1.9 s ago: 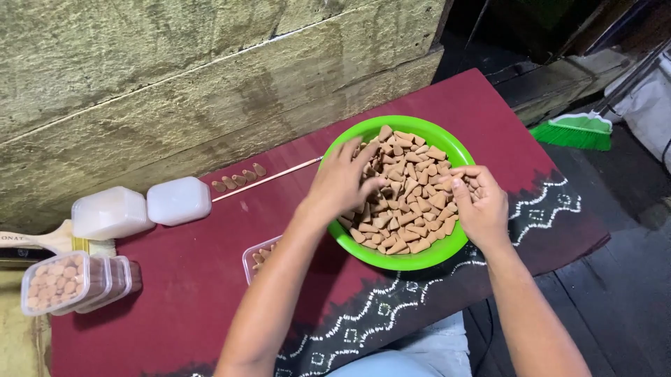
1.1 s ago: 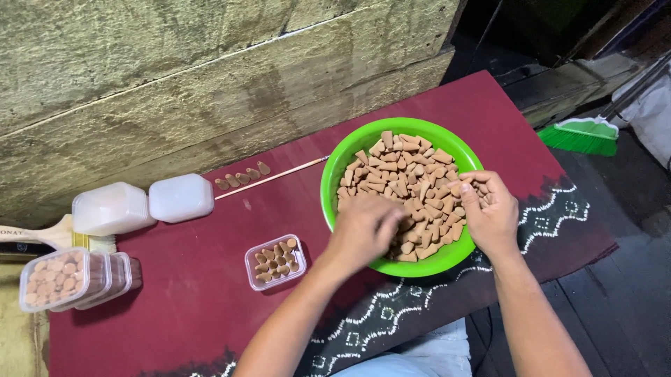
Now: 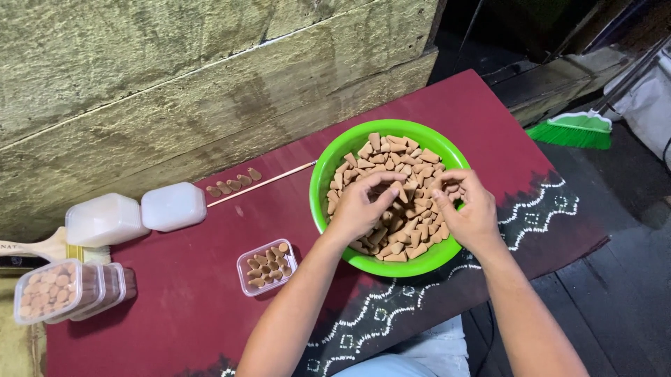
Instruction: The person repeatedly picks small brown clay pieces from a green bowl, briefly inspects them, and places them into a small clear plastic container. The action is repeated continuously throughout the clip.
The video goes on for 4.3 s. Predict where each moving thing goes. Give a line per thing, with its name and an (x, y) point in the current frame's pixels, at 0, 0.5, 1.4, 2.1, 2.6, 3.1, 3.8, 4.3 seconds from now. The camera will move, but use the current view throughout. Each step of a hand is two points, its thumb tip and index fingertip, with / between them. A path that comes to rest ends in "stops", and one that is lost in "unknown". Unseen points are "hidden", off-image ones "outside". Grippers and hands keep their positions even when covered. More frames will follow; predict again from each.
brown clay cone: (435, 186) (435, 188) (412, 205) (411, 208) (410, 206) (416, 198) (405, 210) (407, 197)
brown clay cone: (402, 194) (397, 190) (402, 205) (400, 207) (399, 206) (397, 199) (396, 192) (276, 208)
left hand: (397, 188)/(405, 171) (397, 191)/(403, 174) (400, 205)/(405, 189) (404, 209)/(407, 193) (403, 214)/(404, 194) (389, 193)/(395, 179) (396, 197)/(398, 178) (269, 209)/(268, 192)
right hand: (436, 191)/(442, 176) (435, 192)/(429, 179) (417, 202)/(413, 190) (413, 211)/(410, 192) (409, 214)/(408, 196) (423, 196)/(418, 183) (410, 209)/(407, 197) (417, 198)/(415, 184)

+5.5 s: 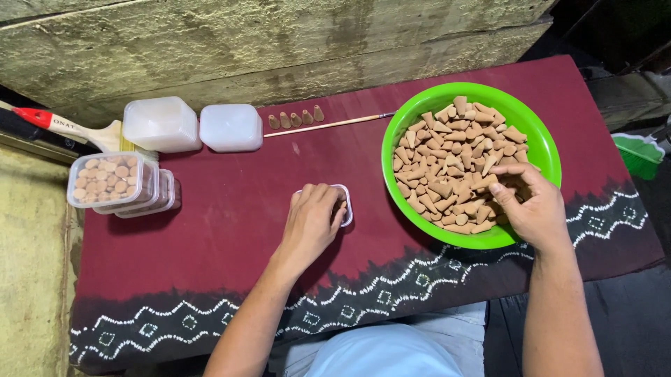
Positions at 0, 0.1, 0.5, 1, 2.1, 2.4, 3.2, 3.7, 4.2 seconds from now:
brown clay cone: (484, 183) (485, 184) (485, 184) (483, 185) (483, 185) (483, 186) (516, 175) (499, 178) (503, 178)
left hand: (342, 208)/(339, 205) (342, 208)/(340, 205) (345, 207)/(341, 204) (341, 208)/(340, 203) (343, 211)/(340, 204) (343, 209)/(341, 203) (451, 208)/(467, 181) (423, 147)/(416, 132) (429, 151)/(432, 144)
right hand: (492, 186)/(493, 174) (493, 187)/(493, 174) (492, 189)/(493, 175) (491, 189)/(493, 176) (491, 189)/(493, 176) (491, 190)/(493, 176) (525, 178)/(527, 169) (509, 185)/(512, 174) (515, 183)/(517, 174)

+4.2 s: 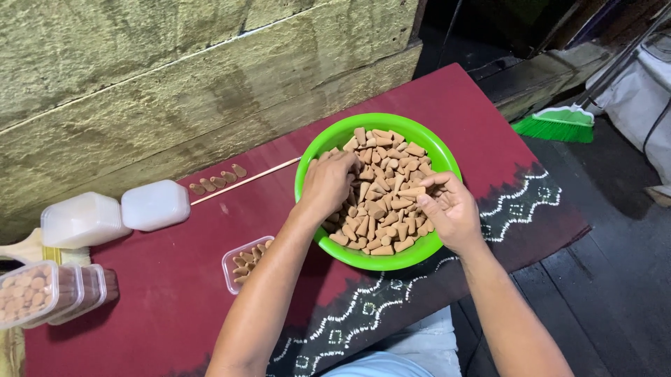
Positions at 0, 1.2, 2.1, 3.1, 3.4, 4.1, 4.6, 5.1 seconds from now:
brown clay cone: (413, 192) (423, 195) (423, 194) (424, 196) (424, 196) (423, 195) (428, 192) (425, 189)
left hand: (352, 179)/(353, 172) (396, 233)/(408, 213) (387, 222)/(388, 216) (348, 192)/(355, 190) (367, 216)/(367, 200) (375, 205)/(369, 197) (399, 213)/(399, 208) (382, 205)/(377, 187)
right hand: (423, 194)/(424, 185) (429, 191)/(427, 176) (429, 190)/(424, 175) (427, 194)/(424, 180) (427, 194)/(424, 179) (426, 192)/(423, 178) (434, 190)/(431, 177) (427, 191)/(428, 171)

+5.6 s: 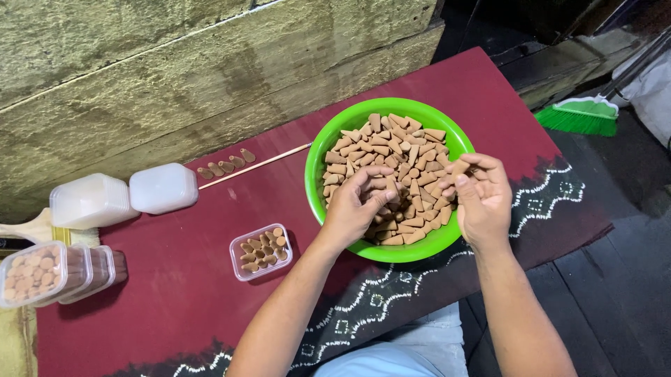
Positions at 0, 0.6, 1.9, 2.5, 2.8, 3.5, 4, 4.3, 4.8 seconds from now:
brown clay cone: (456, 170) (417, 186) (406, 192) (407, 193) (407, 193) (408, 201) (434, 185) (454, 167) (456, 172)
brown clay cone: (391, 186) (392, 185) (398, 191) (398, 192) (399, 192) (393, 201) (398, 193) (386, 176) (247, 224)
left hand: (391, 192)/(388, 171) (384, 186)/(387, 176) (391, 191)/(397, 183) (395, 193)/(399, 185) (397, 194)/(401, 186) (404, 209)/(399, 197) (407, 202)/(405, 188) (388, 189)/(389, 165) (246, 228)/(255, 214)
right hand: (460, 173)/(466, 155) (417, 189)/(409, 179) (410, 200)/(408, 176) (410, 201)/(408, 176) (410, 202)/(408, 177) (404, 214)/(403, 184) (434, 189)/(432, 164) (460, 169)/(460, 153) (461, 175)/(461, 160)

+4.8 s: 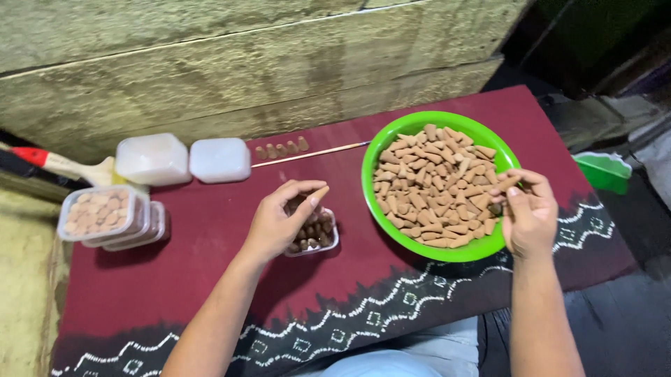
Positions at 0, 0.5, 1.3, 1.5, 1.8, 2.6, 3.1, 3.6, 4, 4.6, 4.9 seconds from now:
brown clay cone: (319, 194) (287, 206) hidden hidden hidden hidden hidden hidden hidden hidden hidden
brown clay cone: hidden hidden hidden hidden hidden hidden hidden (398, 184) (309, 191) (324, 212) hidden
left hand: (319, 197)/(325, 188) (284, 213)/(284, 202) (405, 151)/(413, 119) (406, 161)/(407, 140) (391, 174)/(392, 165) (469, 180)/(480, 152) (475, 180)/(478, 165) (402, 187)/(403, 174) (311, 195)/(312, 183) (325, 215)/(327, 204) (328, 217)/(329, 207)
right hand: (510, 188)/(512, 174) (509, 187)/(515, 176) (510, 187)/(514, 175) (507, 188)/(509, 176) (509, 187)/(507, 175) (514, 186)/(511, 174) (516, 185)/(515, 173) (519, 183)/(521, 169) (502, 190)/(512, 172) (343, 235)/(337, 226) (340, 239)/(331, 232)

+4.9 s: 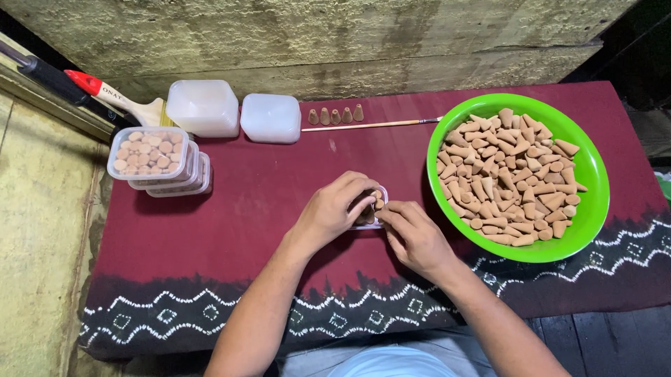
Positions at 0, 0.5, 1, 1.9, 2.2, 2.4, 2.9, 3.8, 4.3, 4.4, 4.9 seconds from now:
brown clay cone: hidden hidden hidden (379, 219) (381, 219) (381, 219) (381, 217) (381, 206) (388, 206) (388, 205) (385, 211)
left hand: (376, 199)/(379, 189) (375, 199)/(378, 189) (375, 199)/(377, 187) (375, 226)/(372, 215) (377, 230)/(374, 219) (380, 229)/(372, 219) (374, 223)/(369, 213) (385, 217)/(377, 205) (374, 242)/(375, 223) (376, 244)/(375, 222) (373, 245)/(371, 230)
right hand: (383, 224)/(376, 215) (386, 228)/(374, 217) (386, 230)/(374, 218) (383, 230)/(382, 218) (383, 230)/(380, 219) (383, 230)/(381, 219) (383, 230)/(381, 219) (381, 214)/(380, 198) (389, 208)/(389, 199) (389, 208)/(389, 199) (384, 214)/(384, 205)

